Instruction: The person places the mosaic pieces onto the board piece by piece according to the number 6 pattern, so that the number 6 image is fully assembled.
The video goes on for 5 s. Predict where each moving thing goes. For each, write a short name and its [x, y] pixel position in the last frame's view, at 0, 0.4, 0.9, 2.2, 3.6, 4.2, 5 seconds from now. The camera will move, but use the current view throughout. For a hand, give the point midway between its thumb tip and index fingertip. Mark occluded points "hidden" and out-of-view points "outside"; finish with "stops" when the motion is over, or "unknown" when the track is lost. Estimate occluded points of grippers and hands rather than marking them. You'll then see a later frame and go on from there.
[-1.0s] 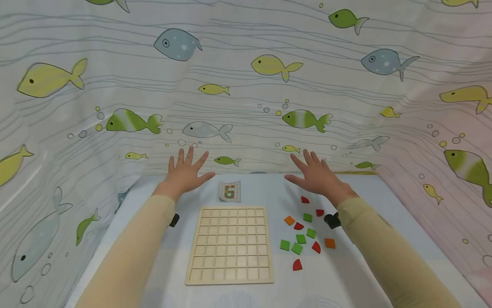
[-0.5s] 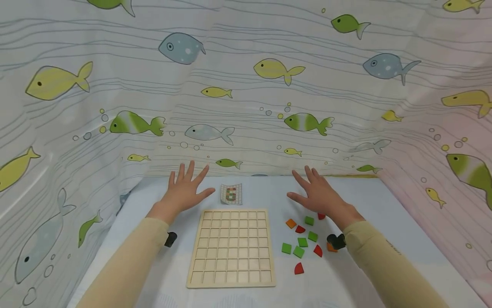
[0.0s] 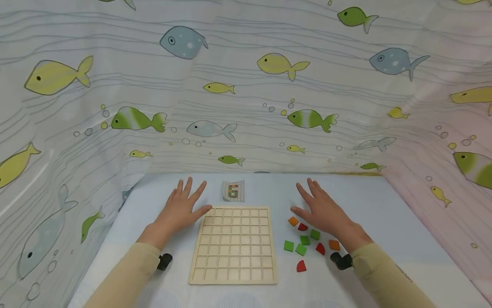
red quarter-circle tile: [321, 249] [321, 249] [321, 249] [320, 245] [279, 221] [256, 217] [244, 219]
right hand: [291, 199] [294, 214] [303, 231] [316, 251] [273, 226] [250, 221] [239, 225]

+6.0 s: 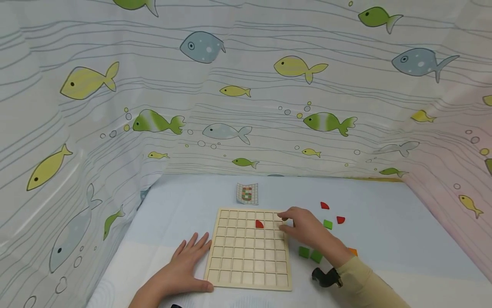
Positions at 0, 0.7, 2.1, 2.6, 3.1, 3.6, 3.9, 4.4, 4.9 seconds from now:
orange square tile: [354, 252] [354, 252] [354, 252] [352, 252] [351, 250] [332, 236] [312, 225] [286, 216] [267, 216]
right hand: [275, 224] [307, 237] [353, 248] [349, 256] [349, 255] [328, 240] [310, 230] [283, 220] [264, 220]

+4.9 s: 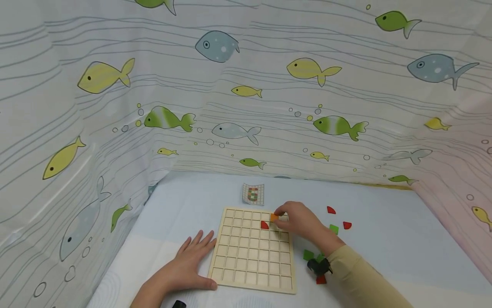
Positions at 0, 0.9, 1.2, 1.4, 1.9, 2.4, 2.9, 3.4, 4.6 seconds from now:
orange square tile: [274, 217] [258, 222] stops
right hand: [270, 221] [253, 226] [251, 226] [251, 227] [251, 229] [256, 223] [274, 222] [295, 231] [315, 275]

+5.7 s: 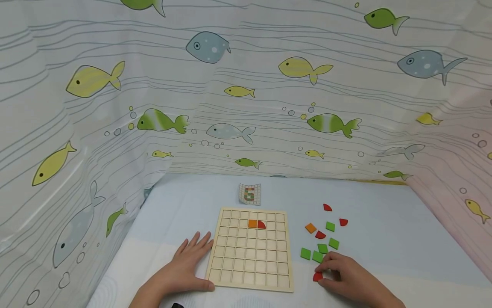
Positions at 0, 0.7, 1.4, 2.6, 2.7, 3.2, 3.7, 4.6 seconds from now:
red quarter-circle tile: [317, 276] [308, 259] [289, 238] [252, 222] [249, 221] [244, 220] stops
right hand: [314, 280] [303, 264] [283, 242] [247, 225] [245, 224] [239, 223] stops

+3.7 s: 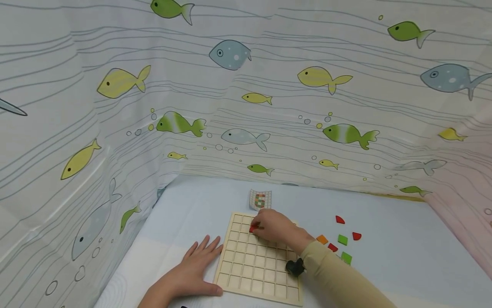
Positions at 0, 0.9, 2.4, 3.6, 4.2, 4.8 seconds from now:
right hand: [247, 232] [250, 233] [313, 255] [323, 268] [321, 272] [323, 278]

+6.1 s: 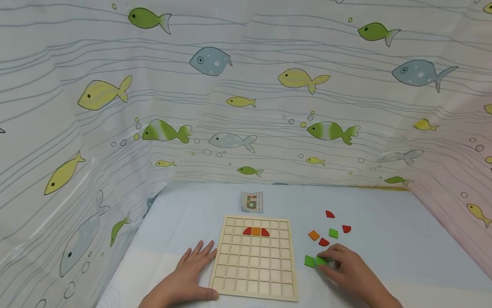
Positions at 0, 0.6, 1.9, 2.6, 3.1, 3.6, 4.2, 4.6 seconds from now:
green square tile: [321, 261] [310, 253] [270, 239] [251, 239] [246, 239] stops
right hand: [314, 265] [305, 258] [263, 242] [244, 241] [240, 243] [240, 243] [242, 243] [253, 240]

